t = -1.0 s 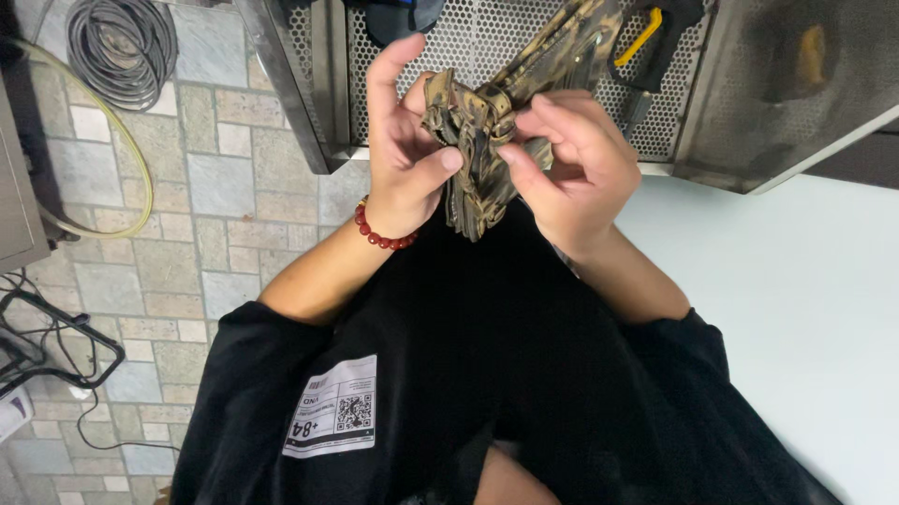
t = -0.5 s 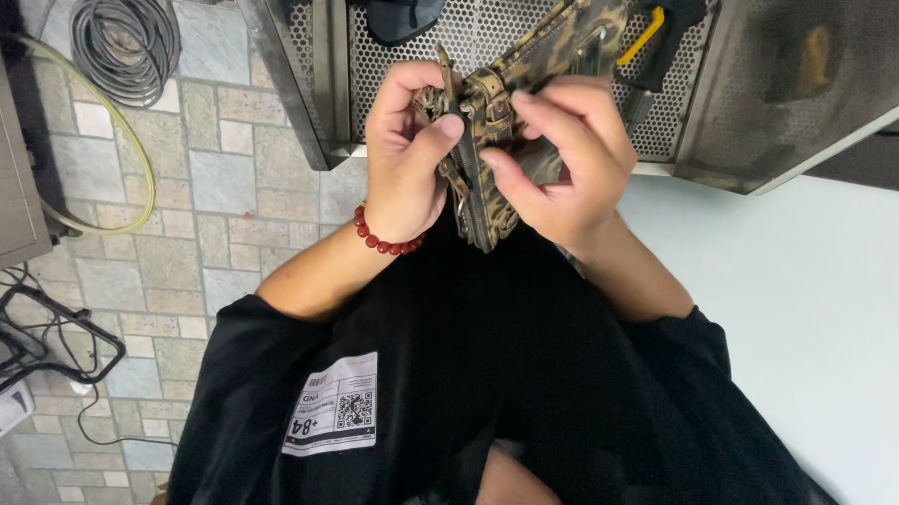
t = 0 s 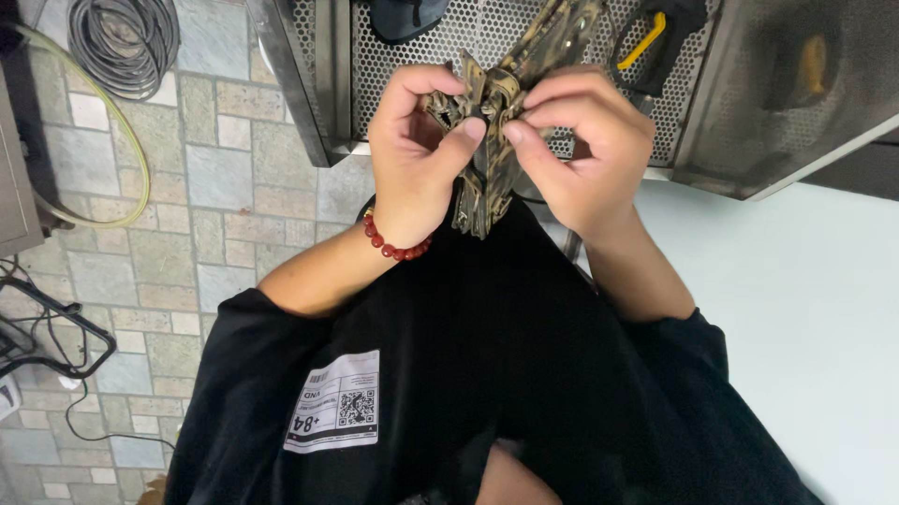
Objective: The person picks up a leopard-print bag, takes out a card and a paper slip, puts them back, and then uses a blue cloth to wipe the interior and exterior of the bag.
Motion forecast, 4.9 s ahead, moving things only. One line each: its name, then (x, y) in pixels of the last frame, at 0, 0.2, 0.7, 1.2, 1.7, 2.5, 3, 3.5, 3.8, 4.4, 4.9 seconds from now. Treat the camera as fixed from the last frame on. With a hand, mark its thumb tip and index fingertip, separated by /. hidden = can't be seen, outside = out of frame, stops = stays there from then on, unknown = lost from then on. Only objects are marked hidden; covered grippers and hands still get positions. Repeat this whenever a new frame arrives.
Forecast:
leopard-print bag: (489, 147) (480, 135) (461, 163) (467, 151) (462, 152) (446, 152) (454, 146) (444, 143) stops
left hand: (474, 121)/(456, 86) (466, 93)/(447, 54) (479, 45)/(489, 24) (502, 86)/(534, 27) (504, 82)/(517, 31) (476, 96)/(485, 26) (462, 100)/(464, 67) (442, 97)/(448, 55) (458, 104)/(451, 65) (462, 113)/(470, 80) (460, 88)/(460, 64)
right hand: (506, 125)/(528, 113) (518, 125)/(525, 100) (515, 90)/(510, 77) (539, 90)/(537, 61) (530, 94)/(537, 67) (501, 76)/(502, 64) (506, 77)/(504, 56) (476, 97)/(474, 29) (487, 80)/(473, 52) (494, 84)/(503, 66) (473, 71)/(450, 72)

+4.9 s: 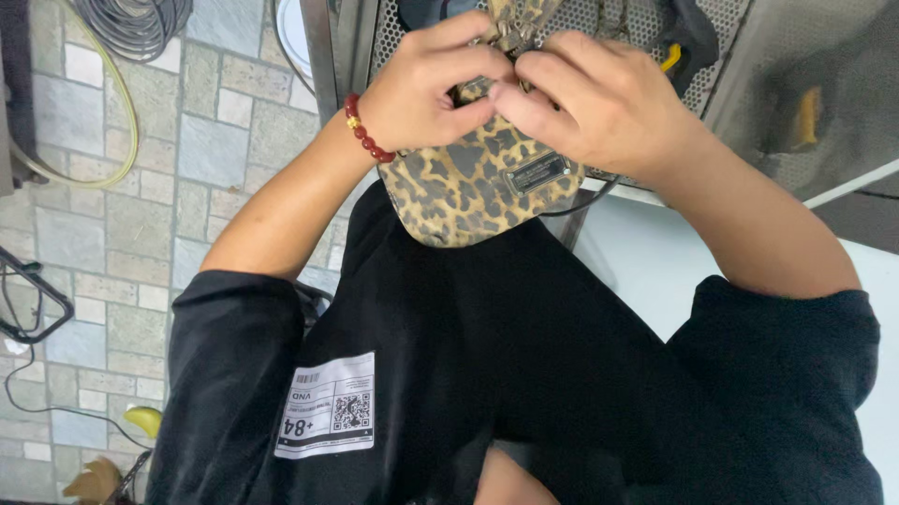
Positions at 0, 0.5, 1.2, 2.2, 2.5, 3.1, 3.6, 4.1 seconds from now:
leopard-print bag: (482, 151) (477, 150) (480, 157) (489, 162) (492, 157) (503, 146) (504, 143) (495, 113)
left hand: (501, 98)/(507, 75) (505, 134)/(507, 80) (491, 119)/(494, 85) (503, 139)/(499, 89) (513, 147)/(507, 92) (522, 146)/(521, 96) (510, 116)/(550, 54) (490, 101)/(512, 52)
right hand: (525, 85)/(505, 84) (547, 82)/(532, 72) (510, 101)/(483, 86) (513, 99)/(488, 112) (528, 77)/(549, 63) (547, 80)/(558, 78) (512, 146)/(549, 81) (541, 116)/(568, 60)

